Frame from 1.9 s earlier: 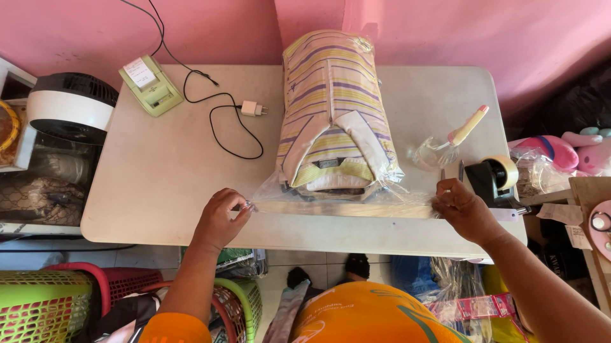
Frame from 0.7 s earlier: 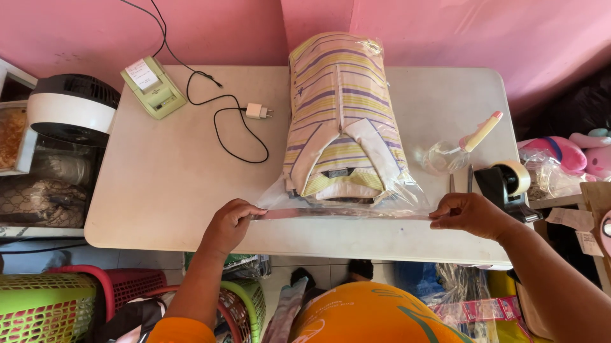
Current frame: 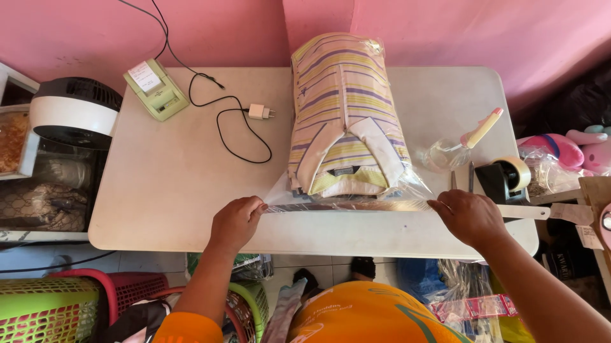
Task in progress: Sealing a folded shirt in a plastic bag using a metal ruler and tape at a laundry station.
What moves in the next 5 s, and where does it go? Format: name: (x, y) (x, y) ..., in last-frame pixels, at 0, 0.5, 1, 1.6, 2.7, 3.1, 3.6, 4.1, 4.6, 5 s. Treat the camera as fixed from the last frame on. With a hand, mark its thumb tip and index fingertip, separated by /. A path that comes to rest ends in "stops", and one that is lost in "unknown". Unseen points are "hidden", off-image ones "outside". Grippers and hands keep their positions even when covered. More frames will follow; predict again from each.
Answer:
long metal ruler: (401, 206) (401, 209) (399, 210) (403, 213) (400, 218) (396, 219) (387, 222) (386, 221) (390, 216) (399, 218)
small scissors with clear handles: (453, 182) (453, 182) (453, 182) (453, 182) (453, 182) (453, 182) (476, 178) (478, 179) (575, 166) (480, 123)
left hand: (263, 208)/(259, 210) (266, 198)/(261, 212) (266, 212)/(264, 226) (280, 218)/(260, 214) (272, 198)/(257, 203) stops
right hand: (433, 201)/(444, 209) (424, 212)/(442, 210) (428, 211)/(437, 235) (425, 210)/(436, 233) (483, 203)/(481, 202) (448, 205)/(470, 208) (453, 196)/(465, 203) (452, 204)/(475, 198) (552, 173)/(554, 168) (474, 130)/(473, 127)

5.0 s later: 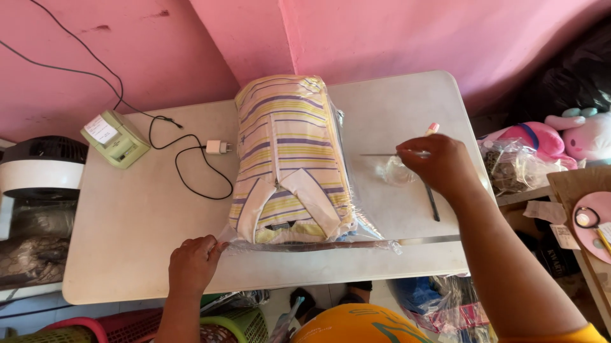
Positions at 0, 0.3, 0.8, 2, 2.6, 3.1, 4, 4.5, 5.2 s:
long metal ruler: (358, 245) (361, 246) (359, 244) (347, 241) (350, 239) (349, 236) (355, 233) (357, 232) (362, 228)
small scissors with clear handles: (399, 154) (361, 144) (399, 162) (410, 208) stops
right hand: (405, 156)/(406, 151) (372, 140)/(381, 142) (406, 158)/(411, 156) (481, 189)/(480, 189) (493, 199)/(492, 206) (517, 228)/(509, 224) (487, 236)/(483, 249) (353, 254)/(367, 257) (379, 196)/(407, 206)

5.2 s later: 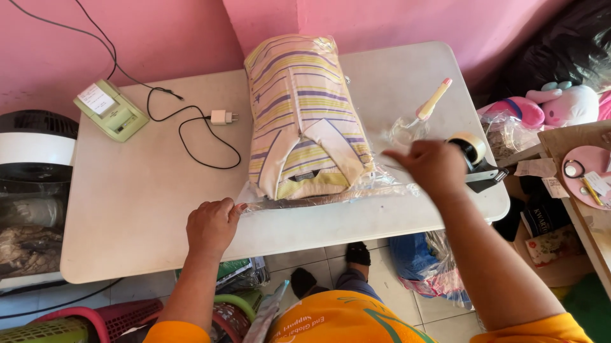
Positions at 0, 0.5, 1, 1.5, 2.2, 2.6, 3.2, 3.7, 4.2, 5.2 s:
stack of folded shirts in a clear plastic bag: (305, 121) (298, 126) (294, 125) (294, 124) (303, 121) (303, 117) (301, 120) (292, 126) (290, 125) (295, 122)
long metal ruler: (370, 192) (360, 200) (357, 203) (355, 201) (370, 196) (364, 191) (364, 193) (356, 200) (353, 201) (364, 194)
left hand: (241, 205)/(228, 216) (234, 206)/(221, 214) (235, 205)/(220, 215) (236, 204)/(221, 214) (241, 208)/(227, 215) (237, 206)/(224, 217) (235, 207)/(221, 217) (230, 209)/(217, 216) (231, 207)/(215, 218) (232, 208)/(221, 214)
right hand: (390, 157)/(416, 167) (484, 173)/(485, 175) (507, 184)/(501, 182) (503, 190)/(501, 202) (376, 247)/(388, 245) (316, 196)/(321, 196) (407, 125)/(424, 139) (489, 174)/(490, 178) (508, 188)/(507, 192) (410, 244)/(417, 247)

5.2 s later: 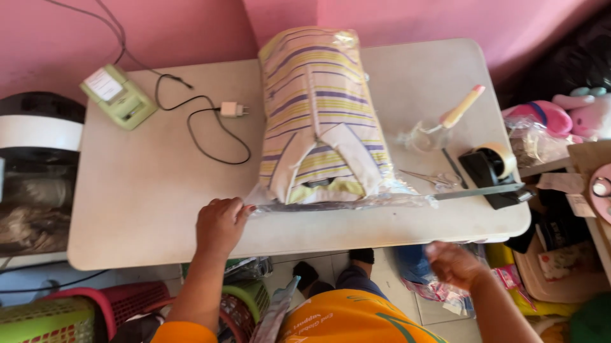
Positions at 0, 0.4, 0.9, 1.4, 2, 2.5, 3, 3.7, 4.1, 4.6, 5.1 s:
long metal ruler: (388, 201) (384, 202) (377, 204) (372, 201) (386, 202) (501, 200) (449, 188) (271, 150) (289, 104) (292, 125) (314, 85)
left hand: (250, 207)/(238, 212) (250, 208)/(236, 217) (245, 208)/(236, 216) (251, 219)/(242, 210) (241, 215)/(238, 211) (236, 208)/(234, 203) (238, 206)/(226, 192) (435, 177)/(434, 175) (438, 191)/(435, 189) (436, 192)/(435, 191) (430, 184)/(423, 175)
right hand: (429, 252)/(436, 257) (301, 222)/(310, 223) (292, 196)/(309, 187) (440, 198)/(440, 183) (459, 211)/(454, 195) (610, 212)/(605, 215) unknown

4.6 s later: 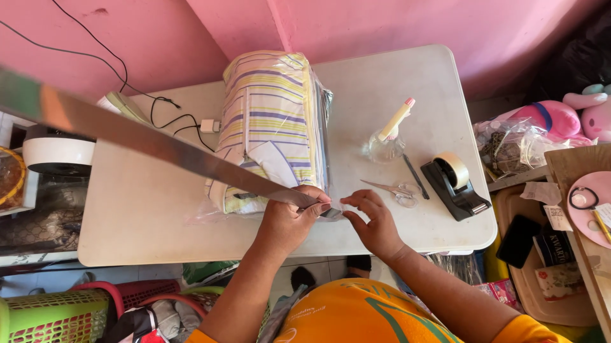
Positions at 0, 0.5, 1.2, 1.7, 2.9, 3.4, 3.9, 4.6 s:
long metal ruler: (172, 151) (190, 115) (169, 163) (169, 151) (201, 133) (200, 137) (183, 130) (163, 123)
left hand: (328, 203)/(329, 203) (319, 197)/(317, 188) (312, 201)/(316, 187) (310, 205)/(303, 194) (302, 177)/(293, 187) (299, 176)/(289, 186) stops
right hand: (343, 212)/(342, 205) (329, 223)/(332, 211) (327, 222)/(331, 205) (323, 215)/(323, 206) (461, 192)/(465, 200) (490, 217)/(491, 220) (478, 215)/(472, 230) (311, 204)/(327, 199)

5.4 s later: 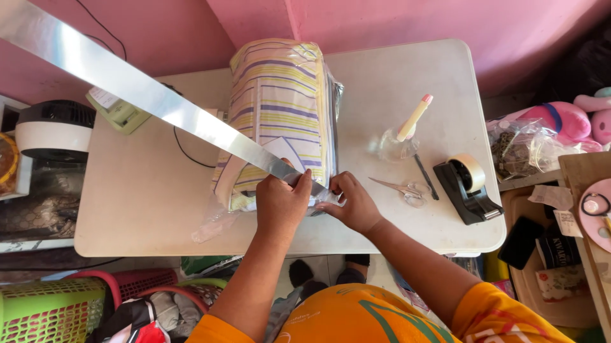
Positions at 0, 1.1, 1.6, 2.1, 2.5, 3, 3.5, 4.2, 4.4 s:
long metal ruler: (177, 111) (209, 125) (206, 125) (185, 112) (184, 124) (178, 133) (184, 129) (178, 107) (176, 102)
right hand: (318, 208)/(334, 188) (495, 205)/(496, 207) (503, 219)/(501, 229) (444, 239)/(441, 248) (332, 212)/(345, 205) (335, 194)/(347, 184) (331, 205)/(342, 180) (333, 206)/(347, 187) (344, 201)/(345, 178)

